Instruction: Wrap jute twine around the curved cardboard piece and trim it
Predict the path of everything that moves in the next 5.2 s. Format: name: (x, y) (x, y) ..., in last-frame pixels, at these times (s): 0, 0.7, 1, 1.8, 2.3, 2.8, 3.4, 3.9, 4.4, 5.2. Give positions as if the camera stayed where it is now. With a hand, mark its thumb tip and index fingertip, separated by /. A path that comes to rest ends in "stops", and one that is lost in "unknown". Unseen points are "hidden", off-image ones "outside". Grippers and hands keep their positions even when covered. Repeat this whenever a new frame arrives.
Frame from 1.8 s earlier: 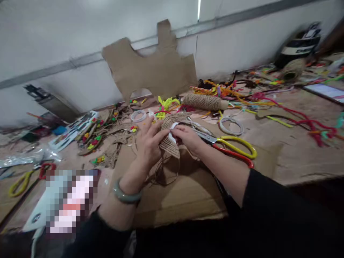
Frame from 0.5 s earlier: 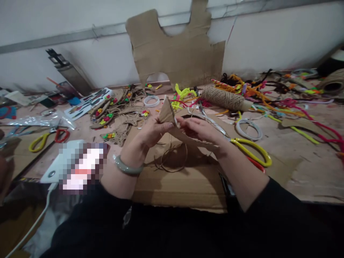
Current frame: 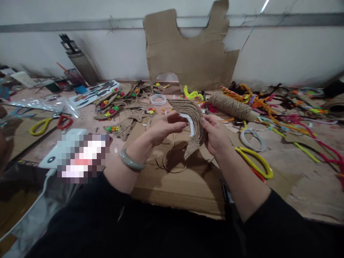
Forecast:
curved cardboard piece covered in jute twine: (197, 126) (193, 124) (193, 124) (192, 125) (192, 127) (192, 130) (191, 131) (194, 129) (194, 126) (196, 122)
left hand: (190, 126)/(190, 118) (190, 127)/(186, 130) (188, 127)/(186, 129) (186, 124)/(184, 126) (186, 125)/(183, 127) (186, 127)/(185, 128) (185, 124)/(183, 127) (187, 132)/(185, 135) (187, 130)/(185, 133) (188, 128)/(185, 132)
right hand: (198, 119)/(198, 119) (188, 128)/(188, 123) (187, 129)/(186, 124) (185, 130)/(184, 127) (186, 129)/(184, 127) (187, 129)/(185, 127) (187, 129)/(185, 127) (189, 127)/(187, 125) stops

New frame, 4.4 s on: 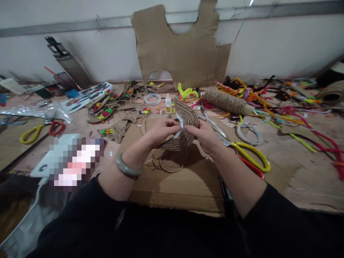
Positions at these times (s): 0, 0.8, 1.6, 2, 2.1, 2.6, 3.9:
curved cardboard piece covered in jute twine: (188, 124) (190, 120) (192, 118) (190, 116) (192, 116) (188, 115) (186, 117)
left hand: (182, 128)/(179, 132) (182, 126)/(179, 130) (183, 128)/(180, 133) (182, 124)/(179, 128) (179, 121)/(178, 124) (177, 124)/(178, 126) (175, 125)/(176, 128)
right hand: (182, 127)/(182, 124) (183, 127)/(183, 123) (183, 128)/(183, 123) (182, 127)/(182, 125) (183, 125)/(182, 124) (181, 128)/(178, 126) (181, 130)/(181, 133)

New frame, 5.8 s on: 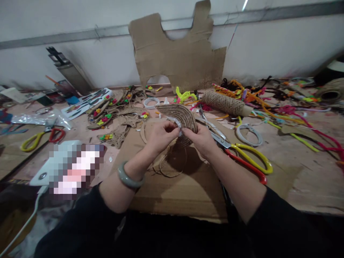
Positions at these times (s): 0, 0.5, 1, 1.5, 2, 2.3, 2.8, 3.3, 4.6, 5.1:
left hand: (179, 129)/(176, 133) (176, 129)/(175, 133) (177, 127)/(176, 132) (177, 128)/(176, 134) (175, 127)/(176, 131) (176, 127)/(177, 132) (176, 127)/(178, 132) (177, 127)/(177, 130) stops

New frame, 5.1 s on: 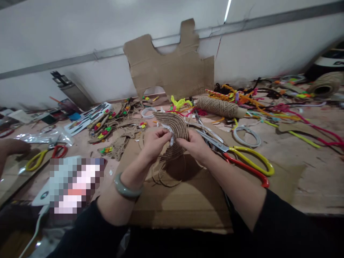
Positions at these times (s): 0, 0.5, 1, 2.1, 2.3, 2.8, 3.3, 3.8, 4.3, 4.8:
left hand: (175, 133)/(172, 137) (173, 129)/(170, 133) (170, 130)/(169, 133) (166, 123)/(165, 130) (166, 122)/(167, 131) (171, 129)/(169, 132) (176, 131)/(173, 136) (177, 135)/(172, 139) stops

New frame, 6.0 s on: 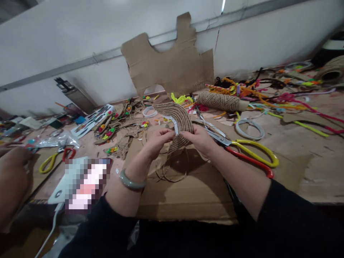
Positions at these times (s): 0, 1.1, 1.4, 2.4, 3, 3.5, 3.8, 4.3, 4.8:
left hand: (177, 134)/(175, 137) (172, 130)/(170, 132) stops
right hand: (178, 133)/(179, 133) (177, 132)/(177, 135) (176, 130)/(175, 134) (175, 131)/(175, 136) stops

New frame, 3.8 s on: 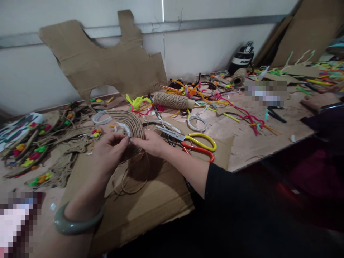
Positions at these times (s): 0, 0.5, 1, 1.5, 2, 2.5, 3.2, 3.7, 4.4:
right hand: (129, 140)/(132, 145) (129, 140)/(133, 146) (127, 141)/(132, 144) (126, 140)/(131, 143) (132, 141)/(136, 146) (132, 141)/(134, 145) (133, 140)/(135, 146) (133, 141)/(139, 147) (132, 141)/(138, 147)

